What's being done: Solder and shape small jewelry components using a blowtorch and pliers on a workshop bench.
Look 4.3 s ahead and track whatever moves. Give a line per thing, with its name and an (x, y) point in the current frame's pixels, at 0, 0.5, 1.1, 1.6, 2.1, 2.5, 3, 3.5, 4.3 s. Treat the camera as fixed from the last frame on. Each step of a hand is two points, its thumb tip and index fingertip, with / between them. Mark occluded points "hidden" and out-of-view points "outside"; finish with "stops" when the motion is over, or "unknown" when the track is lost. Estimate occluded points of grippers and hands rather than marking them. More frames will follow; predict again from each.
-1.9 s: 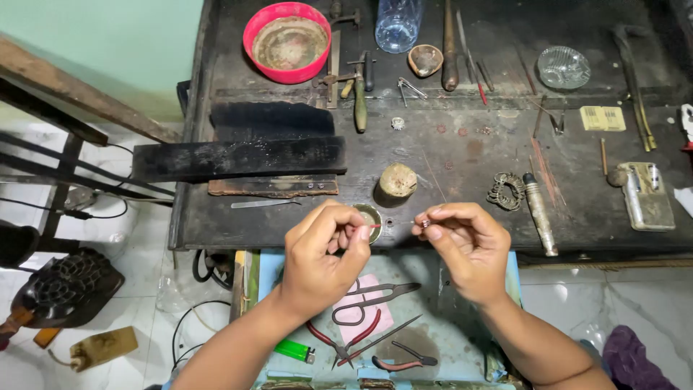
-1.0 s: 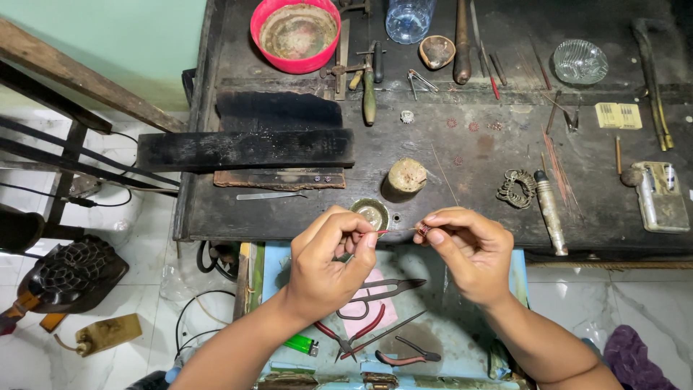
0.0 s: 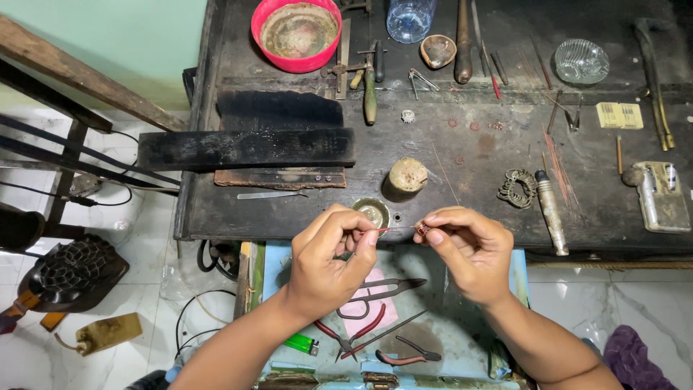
small copper jewelry piece: (420, 227) (418, 228) (418, 227) (417, 227) (418, 226) (421, 223) (416, 214) (421, 209) (421, 204)
thin red-handled applicator: (384, 230) (384, 230) (384, 230) (384, 230) (384, 231) (368, 220) (371, 222) (359, 212) (360, 215)
left hand: (371, 229)/(371, 229) (371, 230)/(370, 230) (372, 230)/(371, 231) (371, 231)/(371, 231) (371, 231)/(372, 230) (354, 220)/(354, 220) (358, 223)/(359, 222) (348, 210)/(349, 212) (348, 213)/(346, 218)
right hand: (427, 232)/(427, 226) (421, 234)/(427, 227) (420, 234)/(426, 226) (422, 234)/(426, 226) (421, 234)/(427, 226) (423, 230)/(425, 223) (420, 226)/(420, 212) (422, 214)/(428, 206) (422, 210)/(428, 201)

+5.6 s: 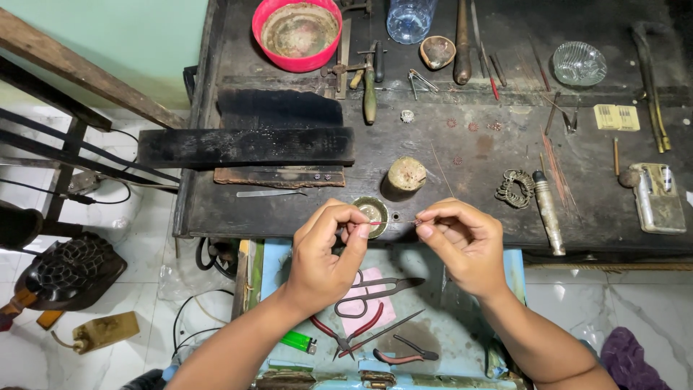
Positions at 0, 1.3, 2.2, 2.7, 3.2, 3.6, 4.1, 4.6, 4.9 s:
small copper jewelry piece: (418, 221) (417, 222) (420, 219) (427, 206) (422, 204) (425, 208) (418, 219) stops
thin red-handled applicator: (378, 223) (380, 223) (359, 214) (359, 211) (361, 212) (362, 212) (380, 227) stops
left hand: (364, 224)/(364, 222) (367, 223)/(368, 222) (347, 210)/(346, 213) (346, 210)/(345, 213) (348, 211)/(346, 217) (350, 211)/(355, 215) (369, 230)/(370, 227) stops
right hand: (421, 225)/(423, 220) (420, 227)/(421, 221) (424, 225)/(427, 216) (430, 212)/(434, 202) (425, 212)/(430, 200) (428, 217)/(434, 206) (418, 226)/(427, 217) stops

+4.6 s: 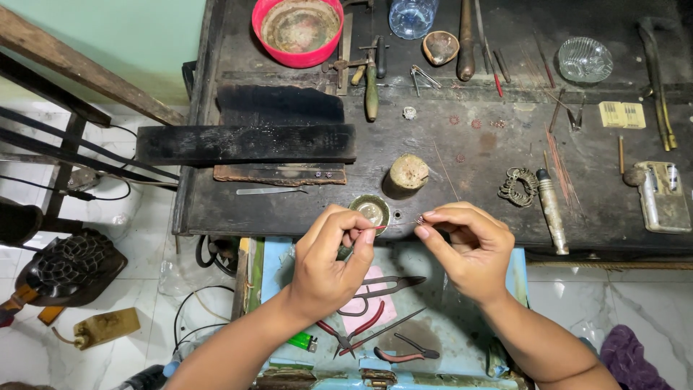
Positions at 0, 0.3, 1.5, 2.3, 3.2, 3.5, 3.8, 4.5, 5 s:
small copper jewelry piece: (420, 220) (420, 220) (418, 222) (420, 219) (403, 223) (396, 225) (396, 223) hidden hidden
thin red-handled applicator: (382, 226) (382, 226) (380, 225) (362, 209) hidden hidden hidden (358, 212) (358, 212)
left hand: (370, 228)/(371, 224) (371, 228)/(372, 225) (366, 227)/(367, 223) (352, 207)/(350, 210) (384, 236)/(384, 208) (392, 238)/(392, 218) (391, 234)/(392, 223) (302, 146)/(297, 139) (307, 148)/(304, 139)
right hand: (420, 226)/(429, 219) (419, 227)/(428, 219) (421, 227)/(427, 220) (422, 223)/(426, 217) (406, 228)/(412, 226) (400, 232)/(413, 218) (398, 231)/(414, 213) (381, 251)/(377, 227) (379, 255)/(371, 229)

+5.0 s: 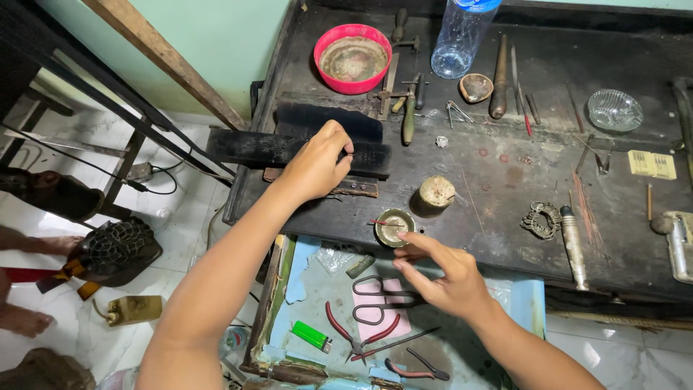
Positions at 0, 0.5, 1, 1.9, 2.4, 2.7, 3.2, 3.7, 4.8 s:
metal blowtorch: hidden hidden hidden hidden (72, 250) (207, 276) (324, 252) (378, 248) (383, 251)
green lighter: (312, 336) (312, 336) (312, 336) (312, 336) (312, 336) (312, 336) (321, 275) (330, 252) (353, 227)
light blue workbench drawer: (400, 319) (400, 319) (400, 319) (405, 281) (403, 288) (410, 288) stops
left hand: (347, 161)/(346, 153) (347, 162)/(346, 156) (344, 157)/(345, 148) (228, 178)/(232, 168) (114, 287)/(130, 279) (248, 332)/(262, 325) (301, 279)/(320, 267) (339, 253)/(332, 252) (356, 196)/(374, 218)
right hand: (402, 261)/(397, 236) (399, 262)/(395, 237) (352, 389)/(345, 348) (368, 324)/(386, 301) (292, 361)/(280, 317) (268, 362)/(291, 357) (338, 312)/(332, 321) (376, 312)/(394, 271) (368, 321)/(394, 272)

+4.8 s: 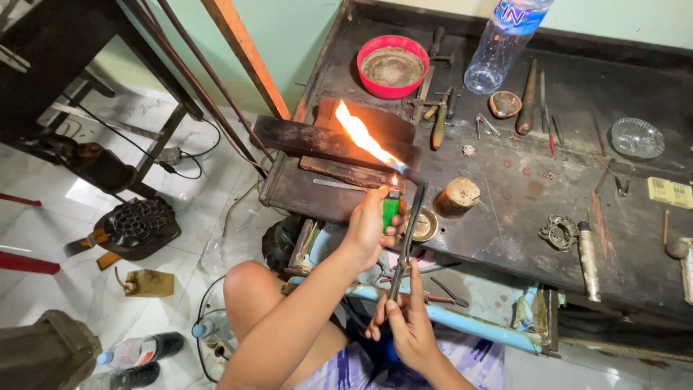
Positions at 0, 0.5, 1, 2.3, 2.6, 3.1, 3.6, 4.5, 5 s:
metal blowtorch: (408, 241) (364, 229) (354, 227) (350, 219) (357, 222) (344, 220) (354, 226) (357, 223) (357, 220)
green lighter: (391, 208) (346, 250) stops
left hand: (388, 188)/(402, 209) (357, 265)/(361, 261) (345, 261)/(343, 242) (340, 252)/(339, 231) (348, 263)/(346, 241) (339, 259)/(334, 237) (348, 266)/(345, 240) (349, 264)/(345, 241) (349, 260)/(346, 237)
right hand: (388, 303)/(416, 261) (350, 301)/(374, 249) (339, 344)/(346, 326) (343, 339)/(349, 316) (335, 348)/(342, 325) (337, 349)/(344, 319) (331, 352)/(334, 314) (333, 350)/(339, 320) (333, 351)/(339, 319)

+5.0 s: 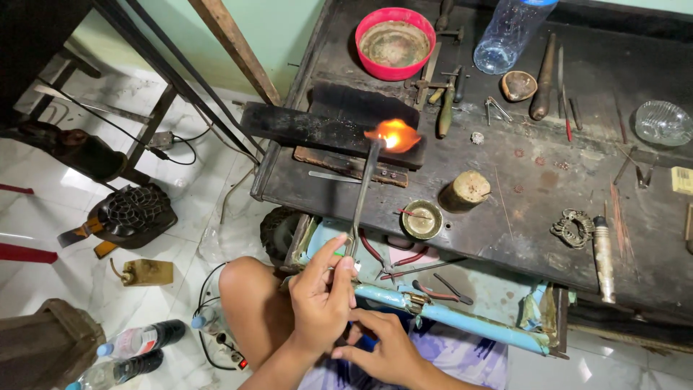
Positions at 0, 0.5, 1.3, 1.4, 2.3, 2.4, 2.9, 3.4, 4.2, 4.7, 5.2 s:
metal blowtorch: (356, 220) (353, 224) (350, 226) (353, 226) (336, 202) (332, 204) (354, 225) (365, 218) (337, 221) (333, 207) (343, 214)
left hand: (348, 263)/(345, 238) (344, 267)/(341, 242) (342, 271)/(339, 246) (343, 272)/(342, 248) (326, 244)/(321, 215) (322, 248)/(317, 222) (340, 276)/(340, 255) (352, 261)/(352, 237) (328, 263)/(324, 236) (321, 248)/(320, 218) (329, 259)/(328, 231)
right hand: (332, 356)/(338, 321) (330, 358)/(336, 329) (365, 348)/(360, 316) (403, 315)/(400, 292) (507, 254)/(517, 240) stops

